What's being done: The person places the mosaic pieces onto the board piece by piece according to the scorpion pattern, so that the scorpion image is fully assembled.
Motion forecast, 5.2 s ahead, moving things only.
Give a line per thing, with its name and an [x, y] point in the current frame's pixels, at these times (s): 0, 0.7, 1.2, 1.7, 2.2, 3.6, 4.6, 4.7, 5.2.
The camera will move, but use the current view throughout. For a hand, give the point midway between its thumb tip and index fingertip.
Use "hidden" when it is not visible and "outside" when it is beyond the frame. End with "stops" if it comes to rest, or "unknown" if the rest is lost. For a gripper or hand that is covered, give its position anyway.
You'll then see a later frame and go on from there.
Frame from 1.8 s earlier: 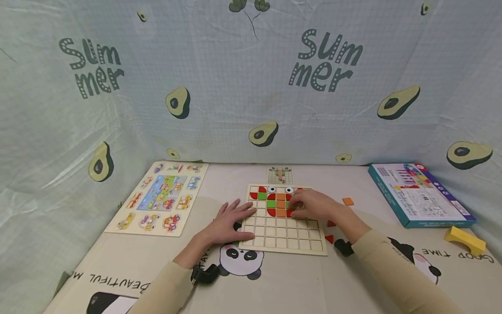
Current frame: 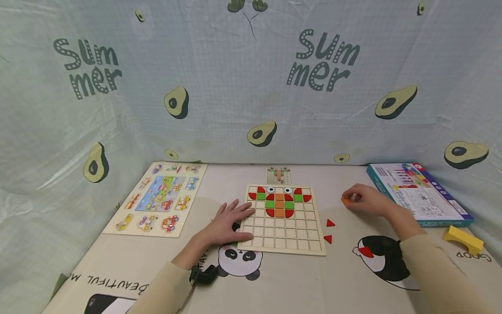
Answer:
orange square mosaic tile: [346, 201] [346, 205] [344, 206] [342, 205] [327, 203] [284, 216] [279, 222] stops
right hand: [340, 201] [343, 207] [341, 208] [338, 206] [324, 204] [279, 218] [276, 224] [277, 224] [284, 219]

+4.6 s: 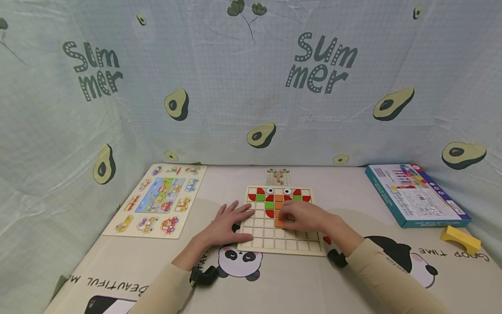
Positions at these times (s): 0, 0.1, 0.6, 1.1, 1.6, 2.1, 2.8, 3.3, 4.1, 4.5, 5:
red quarter-circle mosaic tile: [365, 252] [365, 252] [365, 252] [365, 252] [365, 252] [365, 252] [365, 252] [365, 252] [343, 235] [320, 225] [296, 225]
right hand: [276, 225] [276, 225] [283, 220] [301, 215] [317, 218] [335, 227] [354, 246] [362, 253] [340, 239] [318, 229] [295, 228]

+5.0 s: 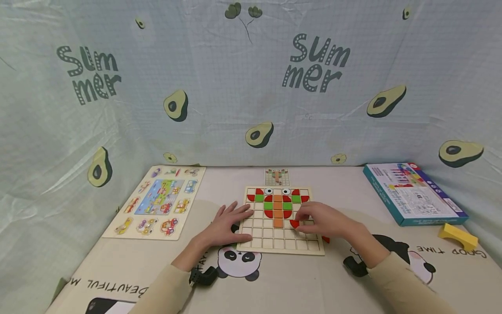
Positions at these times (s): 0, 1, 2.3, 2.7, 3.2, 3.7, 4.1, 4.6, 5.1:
red quarter-circle mosaic tile: [294, 224] [278, 231] stops
right hand: [293, 228] [277, 235] [278, 234] [285, 229] [299, 222] [315, 217] [321, 219] [323, 221] [321, 223]

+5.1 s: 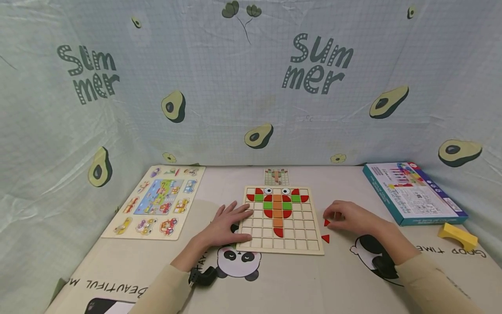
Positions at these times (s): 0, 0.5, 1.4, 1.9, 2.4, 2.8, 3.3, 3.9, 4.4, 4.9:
red triangle mosaic tile: [326, 222] [327, 223] [310, 221] [293, 227] [287, 233] stops
right hand: [321, 223] [322, 225] [306, 223] [290, 229] [284, 234] [285, 235] [286, 235] [287, 237] [291, 233] [298, 230]

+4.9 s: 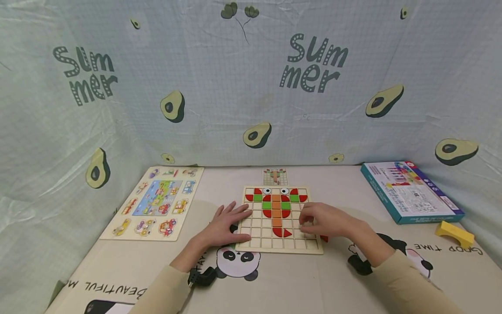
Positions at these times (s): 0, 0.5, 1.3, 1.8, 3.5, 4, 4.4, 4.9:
red triangle mosaic tile: [325, 238] [325, 238] [324, 237] [324, 236] [296, 232] [289, 239] [288, 241] [289, 243]
right hand: [297, 230] [307, 231] [319, 237] [320, 238] [292, 236] [286, 242] stops

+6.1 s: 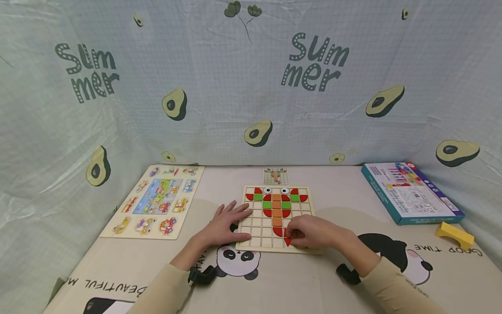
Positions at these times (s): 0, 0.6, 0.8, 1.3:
right hand: [286, 243] [290, 239] [292, 235] [301, 226]

